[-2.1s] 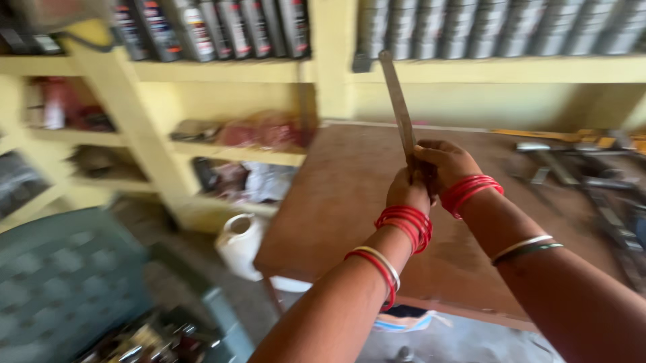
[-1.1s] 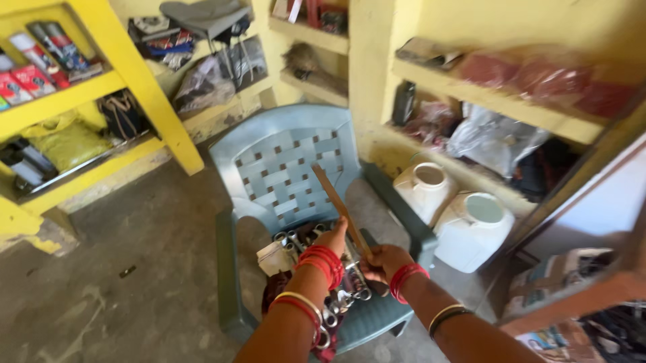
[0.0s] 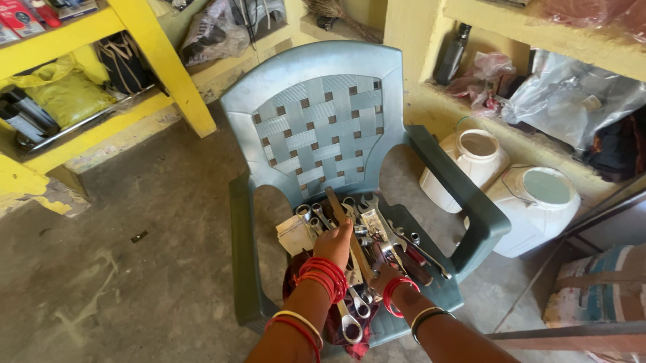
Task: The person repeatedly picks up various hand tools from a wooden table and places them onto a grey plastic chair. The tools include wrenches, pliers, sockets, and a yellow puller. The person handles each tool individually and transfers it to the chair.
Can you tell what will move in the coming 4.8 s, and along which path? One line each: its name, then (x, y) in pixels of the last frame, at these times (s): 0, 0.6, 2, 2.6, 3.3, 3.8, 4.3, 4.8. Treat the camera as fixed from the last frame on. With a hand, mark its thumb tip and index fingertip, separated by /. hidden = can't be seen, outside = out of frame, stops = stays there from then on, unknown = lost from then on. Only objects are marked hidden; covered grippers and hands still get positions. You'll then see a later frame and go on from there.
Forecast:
long flat rusty file: (350, 237) (341, 225) stops
left hand: (347, 218)/(343, 247) (455, 180)/(434, 170) unknown
right hand: (372, 283)/(375, 266) (446, 188)/(445, 183) unknown

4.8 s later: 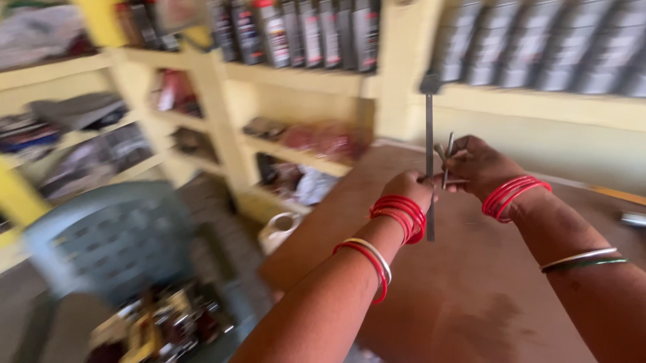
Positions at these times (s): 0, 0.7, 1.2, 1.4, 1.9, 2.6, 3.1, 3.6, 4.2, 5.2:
thin hacksaw blade: (429, 166) (251, 262) (179, 300) (185, 309) (176, 312) hidden hidden hidden hidden hidden
small steel T-handle tool: (445, 161) (209, 227) (212, 311) (203, 313) (190, 312) hidden hidden hidden hidden hidden
L-shaped chrome socket wrench: (641, 233) (641, 233) (641, 233) (641, 233) (641, 233) (641, 233) (641, 233) (641, 233) (630, 233) (519, 182)
left hand: (429, 179)/(430, 188) (180, 234)/(184, 240) (183, 308)/(185, 314) (187, 319)/(189, 321) (171, 313)/(171, 314) (178, 266)/(176, 241) (264, 194)/(272, 172) (425, 195)/(444, 169) (555, 230)/(589, 212) (521, 192)/(528, 197)
right hand: (449, 160)/(448, 157) (209, 232)/(208, 226) (219, 312)/(217, 308) (209, 311)/(206, 310) (199, 311)/(193, 307) (190, 253)/(185, 238) (277, 188)/(277, 161) (440, 190)/(451, 163) (629, 249)/(636, 243) (519, 200)/(525, 188)

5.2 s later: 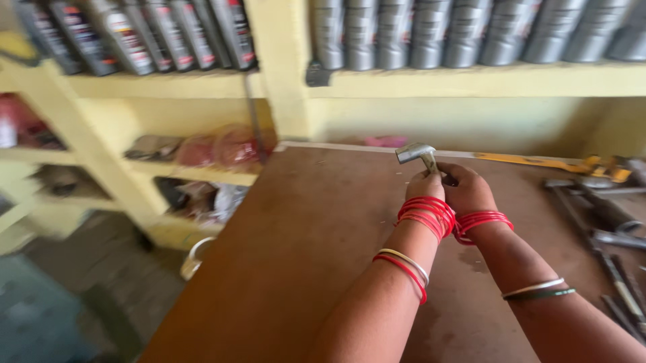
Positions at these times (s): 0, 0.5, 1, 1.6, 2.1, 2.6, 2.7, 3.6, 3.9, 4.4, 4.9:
L-shaped chrome socket wrench: (430, 164) (222, 196) outside outside hidden hidden hidden hidden hidden hidden hidden
left hand: (436, 170)/(444, 173) (286, 166)/(295, 165) (91, 228)/(94, 222) (49, 330)/(60, 329) outside outside outside (31, 289)/(13, 252) (104, 243)/(107, 199) (319, 250)/(337, 201) (508, 263)/(546, 228)
right hand: (435, 181)/(439, 165) (293, 201)/(303, 193) (95, 272)/(113, 258) (89, 355)/(104, 346) outside outside outside (28, 253)/(47, 239) (116, 208)/(136, 196) (351, 202)/(364, 194) (569, 224)/(584, 220)

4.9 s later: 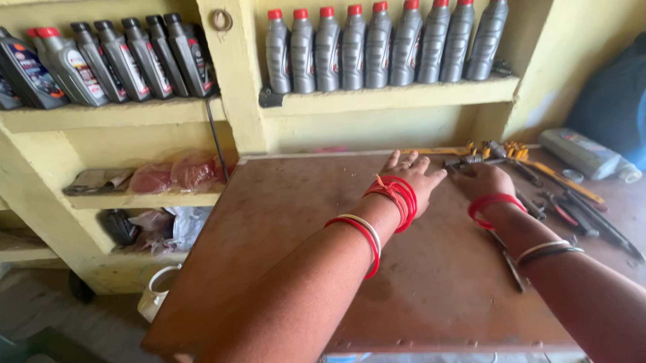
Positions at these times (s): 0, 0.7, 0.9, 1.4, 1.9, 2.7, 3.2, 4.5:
short tubular steel socket: hidden hidden hidden (451, 163) (423, 146) (377, 152) (377, 138) outside
long dark T-handle wrench: hidden (471, 179) (471, 179) (471, 179) (471, 179) (448, 157) (408, 126) outside
left hand: (423, 198)/(441, 172) (439, 177)/(451, 158) (438, 182)/(448, 161) (461, 161)/(448, 172) (431, 145)/(433, 154) (386, 151)/(385, 158) (387, 139)/(385, 146) outside
right hand: (458, 179)/(466, 176) (488, 201)/(475, 191) (482, 199)/(473, 192) (458, 171)/(463, 173) (481, 192)/(478, 186) (446, 176)/(454, 179) (410, 142)/(412, 144) (40, 293)/(51, 292)

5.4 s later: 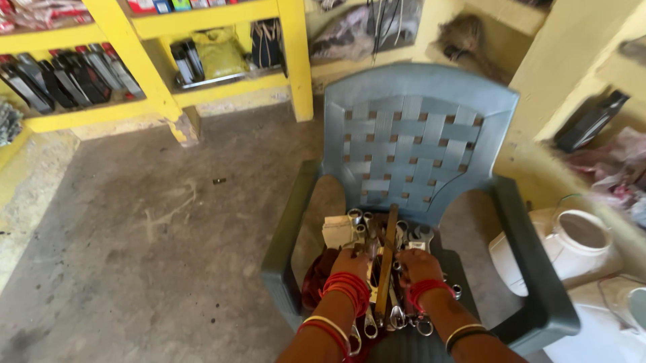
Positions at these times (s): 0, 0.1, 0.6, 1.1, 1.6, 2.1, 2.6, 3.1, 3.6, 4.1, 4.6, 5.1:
short tubular steel socket: (358, 248) (356, 248) (361, 255) (366, 262) hidden hidden hidden hidden hidden hidden hidden hidden
left hand: (365, 257)/(364, 260) (364, 261)/(364, 265) (365, 264)/(362, 264) (365, 267)/(360, 260) (389, 249)/(389, 239) (572, 248)/(585, 215) unknown
right hand: (403, 253)/(398, 256) (401, 245)/(399, 250) (407, 262)/(405, 269) (397, 277)/(401, 272) (436, 259)/(438, 250) (607, 226)/(599, 209) unknown

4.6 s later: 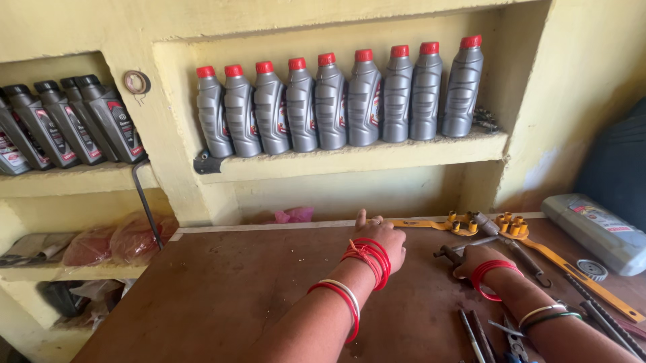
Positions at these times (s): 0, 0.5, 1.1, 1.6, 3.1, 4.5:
dark cylindrical puller with T-handle: (456, 258) (439, 252) (315, 233) outside outside hidden
left hand: (402, 249)/(397, 244) (403, 265)/(394, 256) (306, 217)/(300, 211) (20, 317)/(43, 318) outside outside
right hand: (457, 275)/(468, 266) (434, 262)/(444, 254) (331, 214)/(322, 217) (104, 253)/(99, 267) outside outside

